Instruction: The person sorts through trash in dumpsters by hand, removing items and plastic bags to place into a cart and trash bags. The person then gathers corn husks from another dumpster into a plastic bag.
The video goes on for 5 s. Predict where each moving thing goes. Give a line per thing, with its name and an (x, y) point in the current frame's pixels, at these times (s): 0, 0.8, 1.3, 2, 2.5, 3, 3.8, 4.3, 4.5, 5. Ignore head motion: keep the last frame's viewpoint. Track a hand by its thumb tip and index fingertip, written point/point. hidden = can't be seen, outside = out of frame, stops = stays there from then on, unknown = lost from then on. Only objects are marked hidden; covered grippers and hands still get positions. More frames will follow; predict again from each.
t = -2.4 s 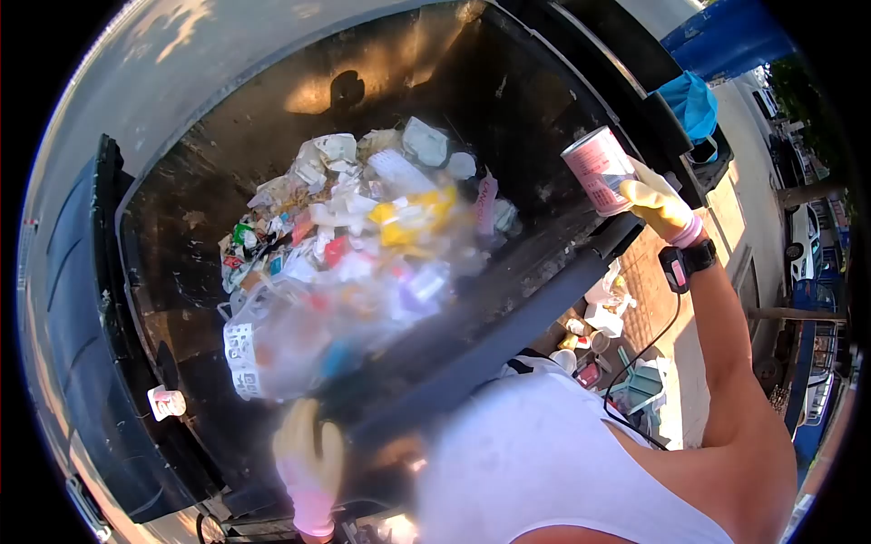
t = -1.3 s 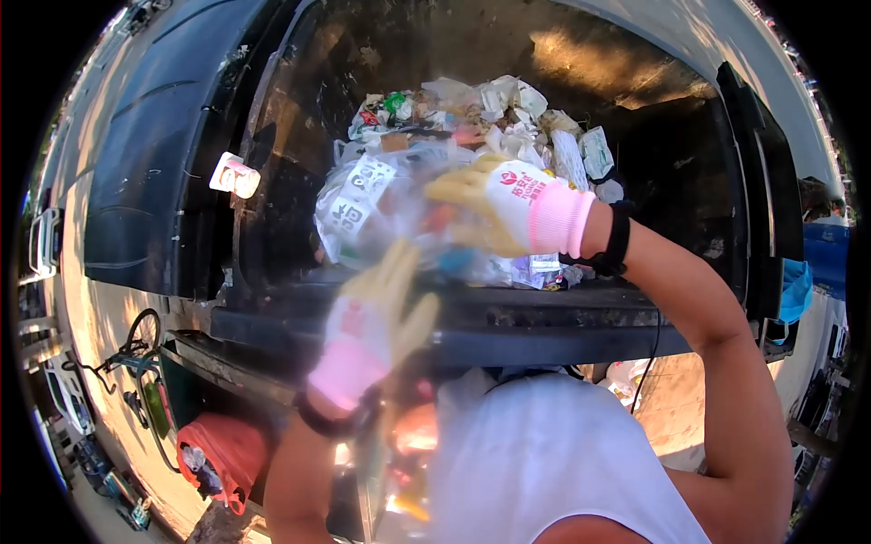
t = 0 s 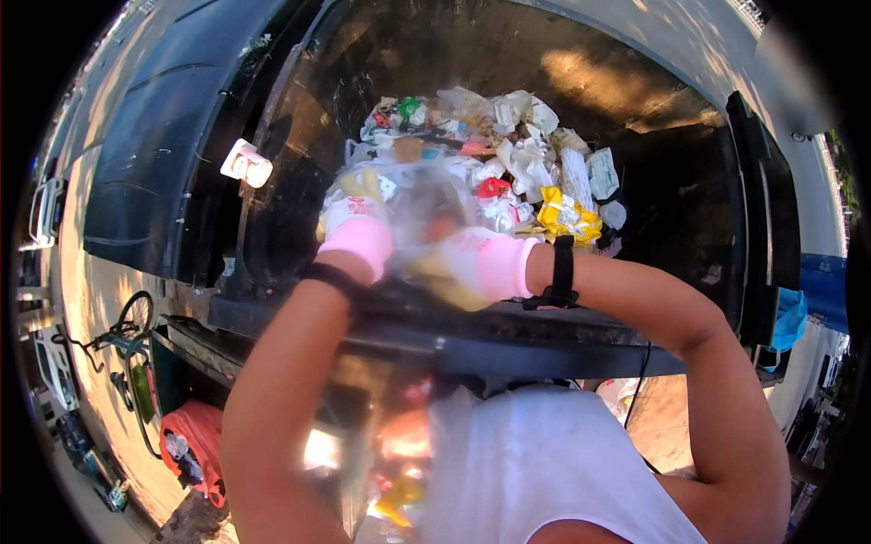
large clear plastic bag with red print: (415, 218) (401, 231) (411, 231) (433, 232) (445, 228) (443, 222) (427, 232) (433, 230) (429, 233) (447, 219)
white rabbit paper lantern: hidden hidden hidden (448, 188) (448, 188) (448, 188) (479, 178) (496, 172) (508, 158) (548, 105)
left hand: (383, 224)/(364, 174) (367, 209)/(368, 209) (376, 206)/(373, 198) (380, 208)/(377, 198) (428, 229)/(437, 225) (413, 232)/(418, 225) (395, 239)/(406, 230) (348, 235)/(349, 228) (365, 226)/(368, 219) (349, 243)/(360, 233)
right hand: (437, 282)/(429, 279) (414, 245)/(399, 225) (406, 213)/(416, 213) (473, 212)/(479, 210) (469, 200)/(477, 197) (479, 184)/(480, 180) (464, 222)/(455, 207) (545, 181)/(541, 165) (549, 176)/(550, 165) (640, 128)/(628, 130)

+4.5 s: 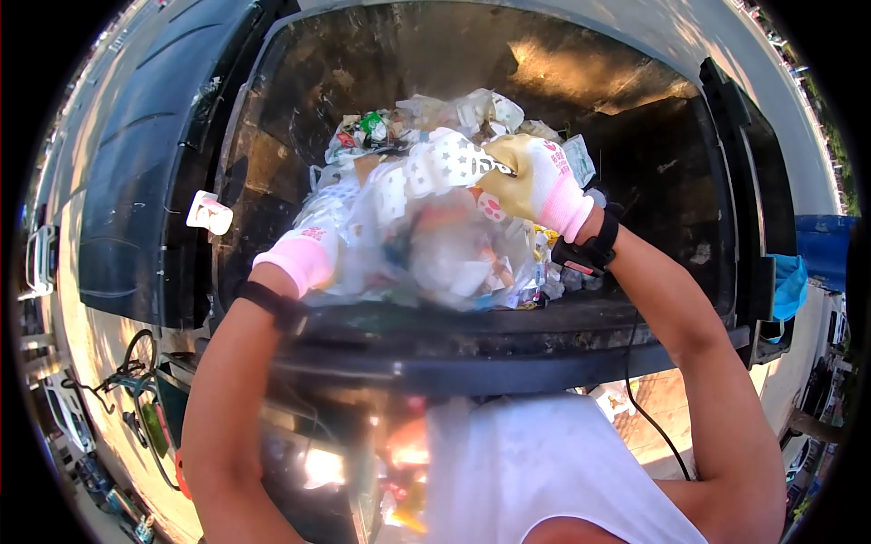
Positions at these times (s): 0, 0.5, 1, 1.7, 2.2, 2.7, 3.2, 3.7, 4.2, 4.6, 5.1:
large clear plastic bag with red print: (395, 252) (411, 235) (427, 243) (453, 250) (491, 221) (472, 258) (472, 258) (472, 258) (472, 258) (472, 258) (538, 230)
white rabbit paper lantern: (442, 174) (467, 113) (483, 135) (460, 150) (499, 78) (581, 168) (573, 141) (556, 141) (564, 153) (586, 156) (734, 220)
left hand: (323, 258)/(329, 249) (313, 274)/(325, 262) (327, 260)/(326, 245) (265, 258)/(336, 194) (492, 260)/(495, 234) (576, 187)/(629, 127) (592, 159)/(592, 152) (553, 105)/(540, 98) (563, 168)/(559, 125) (565, 188)/(577, 147) (505, 250)/(520, 223)
right hand: (487, 186)/(488, 173) (576, 118)/(566, 122) (582, 140)/(559, 144) (543, 153)/(535, 165) (596, 116)/(560, 107) (649, 167)/(645, 192) (656, 154)/(662, 187) (653, 154)/(640, 115) (662, 179)/(642, 157) (679, 181)/(666, 168) (772, 249)/(767, 233)

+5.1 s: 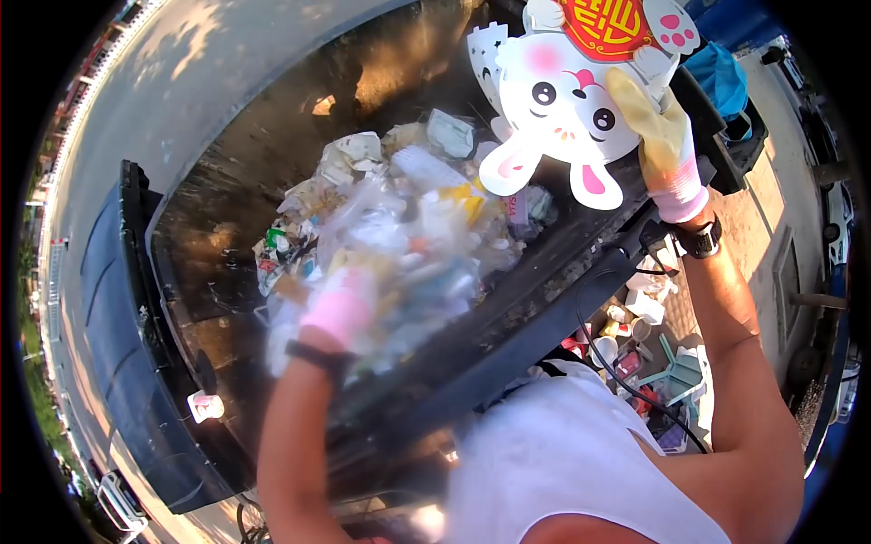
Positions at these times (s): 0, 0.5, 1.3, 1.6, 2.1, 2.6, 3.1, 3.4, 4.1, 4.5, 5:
large clear plastic bag with red print: (395, 265) (398, 278) (364, 304) (323, 324) (288, 366) (276, 398) (251, 393) (223, 370) (240, 436) (242, 420) (243, 421)
white rabbit paper lantern: (582, 79) (665, 123) (509, 167) stops
left hand: (393, 294)/(391, 261) (394, 331)/(394, 325) (342, 316)/(360, 306) (276, 313)/(254, 280) (311, 356)/(306, 364) (254, 368)/(268, 389) (271, 382)/(230, 352) (192, 394)/(198, 390) (235, 502)/(251, 503) (237, 482)/(246, 481) (239, 486)/(245, 484)
right hand: (619, 82)/(609, 65) (679, 146)/(686, 127) (392, 318)/(382, 291) (328, 288)/(331, 289) (249, 332)/(261, 343) (322, 351)/(315, 329) (255, 338)/(280, 342) (207, 341)/(222, 335) (400, 296)/(403, 284) (321, 358)/(294, 352) (352, 318)/(347, 311)

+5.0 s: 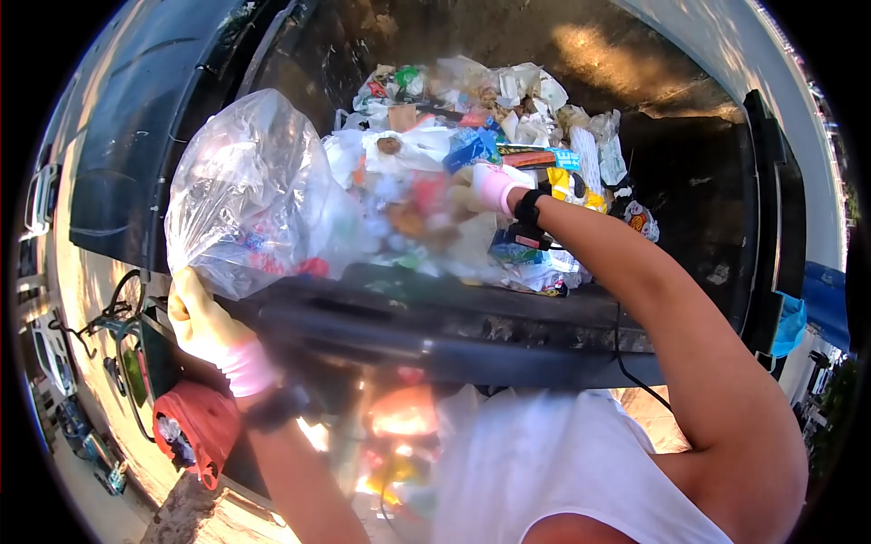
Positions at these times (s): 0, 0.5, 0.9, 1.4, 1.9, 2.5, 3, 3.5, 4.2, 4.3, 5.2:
white tote bag with orange trim: (415, 190) (415, 190) (415, 190) (415, 190) (415, 190) (446, 229) (540, 234) (536, 112) (443, 99) stops
long black and blue box: (536, 156) (536, 156) (536, 156) (536, 156) (536, 156) (536, 156) (536, 156) (526, 154) (517, 152) (517, 158) (550, 117)
right hand: (455, 206)/(452, 196) (468, 238)/(475, 221) (409, 229)/(388, 212) (485, 228)/(475, 224) (469, 160)/(458, 121) (509, 229)/(490, 217) (576, 221)/(577, 215) (585, 90)/(587, 74) (553, 166)/(552, 140) (548, 176)/(548, 158) (547, 260)/(529, 236)

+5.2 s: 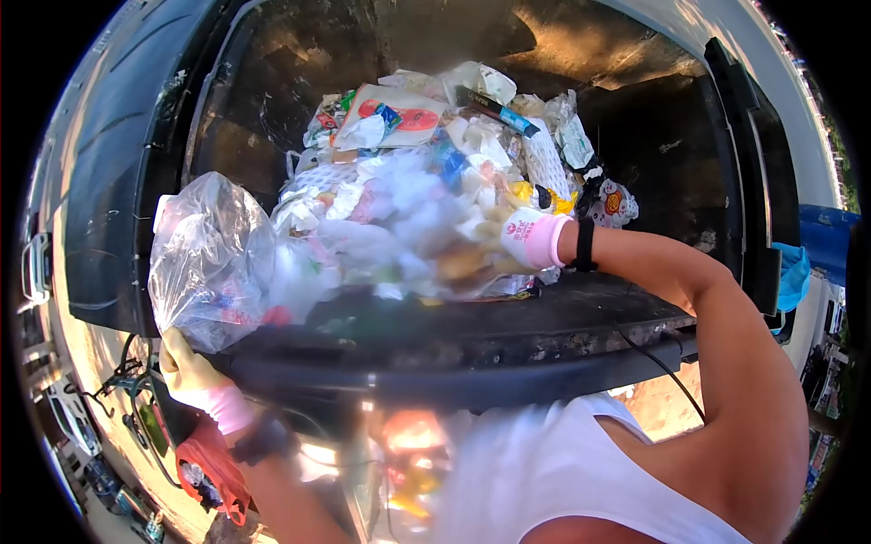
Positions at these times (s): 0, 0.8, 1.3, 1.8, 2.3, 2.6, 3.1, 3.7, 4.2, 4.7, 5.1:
large clear plastic bag with red print: (225, 265) (177, 305) (263, 440) (398, 491) (395, 534) outside (309, 516) (313, 507) (298, 478) (279, 439) (287, 426)
left hand: (169, 330)/(175, 332) (154, 378)/(154, 361) (320, 486)/(316, 476) (443, 513)/(436, 512) outside outside (324, 505)/(324, 504) (320, 505)/(321, 502) (344, 518)/(338, 519) (314, 511)/(324, 508) (305, 474)/(322, 474)
right hand: (504, 266)/(481, 244) (507, 415)/(482, 375) (499, 404)/(472, 370) (497, 389)/(478, 353) (498, 378)/(484, 346) (502, 370)/(483, 341) (295, 485)/(268, 482) (311, 488)/(303, 494) (272, 473)/(268, 471) (258, 432)/(252, 430) (276, 423)/(264, 419)

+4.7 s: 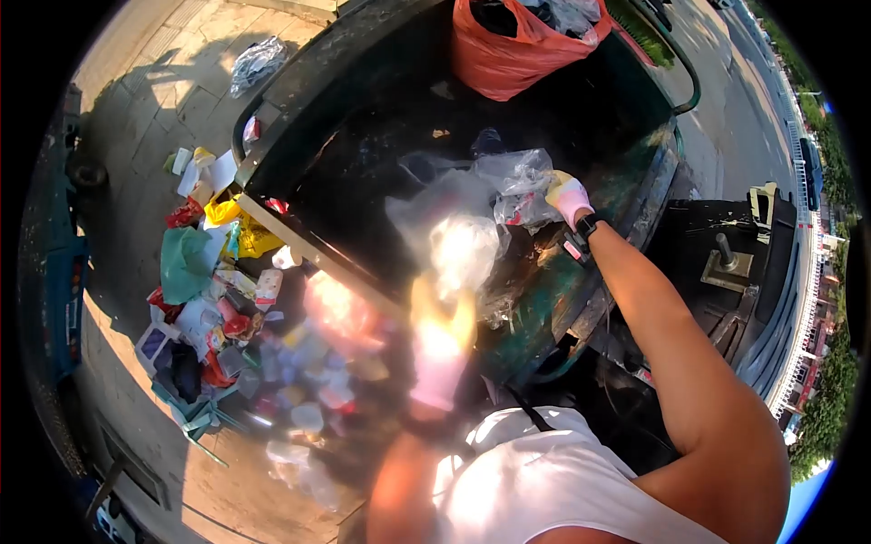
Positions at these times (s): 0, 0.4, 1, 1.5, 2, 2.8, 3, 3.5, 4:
large clear plastic bag with red print: (504, 190) (490, 192) (475, 233) (491, 205) (475, 284) (454, 250) (448, 264) (425, 279) (381, 295)
whitish translucent plastic bag: (456, 245) (446, 237) (463, 260) (486, 261) hidden hidden hidden hidden hidden
small bluish clear plastic bag: (487, 143) (487, 143) (487, 143) (487, 143) (487, 143) (487, 143) (487, 143) (487, 143) (457, 211)
left hand: (465, 290)/(428, 273) (465, 231)/(430, 234) (480, 250)/(473, 240) (464, 197)/(462, 199) (439, 272)/(425, 256) (469, 262)/(462, 255) (430, 270)/(437, 263) (397, 280)/(380, 267) (341, 288)/(338, 282)
right hand: (544, 188)/(546, 174) (511, 192)/(520, 170) (473, 263)/(469, 257) (500, 232)/(497, 226) (489, 327)/(485, 322) (467, 288)/(470, 260) (467, 313)/(462, 301) (502, 267)/(485, 250) (469, 202)/(470, 200)

